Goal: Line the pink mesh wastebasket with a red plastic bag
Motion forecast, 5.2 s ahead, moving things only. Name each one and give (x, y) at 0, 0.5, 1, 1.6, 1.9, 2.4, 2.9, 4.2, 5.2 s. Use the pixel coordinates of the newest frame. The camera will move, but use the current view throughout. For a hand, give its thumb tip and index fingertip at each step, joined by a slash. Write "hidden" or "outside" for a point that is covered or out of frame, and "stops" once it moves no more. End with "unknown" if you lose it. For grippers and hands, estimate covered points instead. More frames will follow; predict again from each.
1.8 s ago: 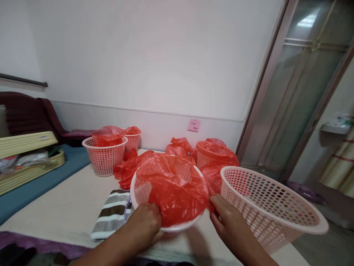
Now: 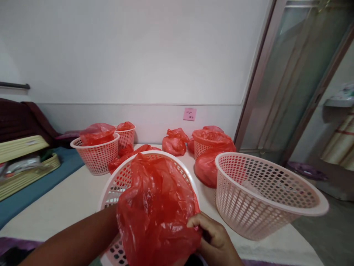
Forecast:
red plastic bag: (158, 213) (150, 217) (157, 206) (154, 186) (157, 186) (155, 181) (150, 183) (157, 217) (162, 221)
pink mesh wastebasket: (149, 211) (144, 214) (149, 218) (166, 203) (163, 202) (163, 196) (158, 191) (153, 213) (154, 208)
right hand: (187, 232)/(190, 239) (184, 236)/(186, 242) (189, 225)/(191, 229) (197, 207)/(197, 207) (193, 206)/(193, 205) (186, 208)/(187, 204) (196, 202)/(193, 199) (194, 192)/(193, 192) (196, 199)/(195, 199)

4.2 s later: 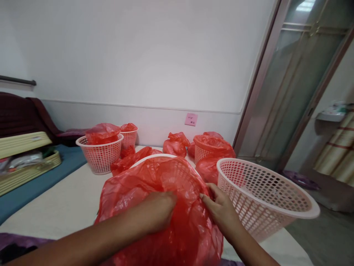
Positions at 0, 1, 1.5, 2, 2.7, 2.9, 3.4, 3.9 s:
red plastic bag: (166, 214) (171, 218) (172, 219) (165, 213) (159, 210) (158, 211) (157, 211) (156, 210)

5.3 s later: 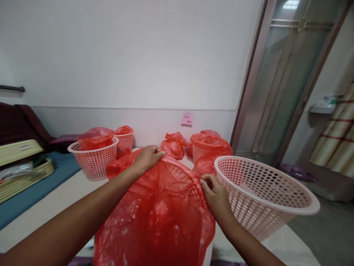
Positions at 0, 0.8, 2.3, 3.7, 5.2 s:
red plastic bag: (158, 214) (160, 214) (161, 217) (160, 214) (165, 206)
pink mesh wastebasket: (157, 216) (158, 217) (161, 217) (161, 215) (165, 212)
left hand: (165, 152)/(158, 157) (162, 151)/(157, 156) (144, 181)/(135, 177) (134, 162)/(138, 155) unknown
right hand: (201, 179)/(201, 182) (203, 186)/(206, 191) (190, 175)/(190, 178) (188, 176)/(189, 177) (190, 173)/(189, 171)

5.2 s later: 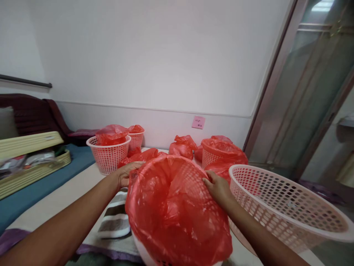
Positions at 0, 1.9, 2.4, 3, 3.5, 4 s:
red plastic bag: (177, 208) (181, 180) stops
pink mesh wastebasket: (177, 214) (177, 201) stops
right hand: (204, 178)/(202, 176) (207, 175)/(209, 178) (212, 176)/(210, 182) (210, 197)/(209, 196) (210, 199)/(212, 203) (203, 199)/(200, 188)

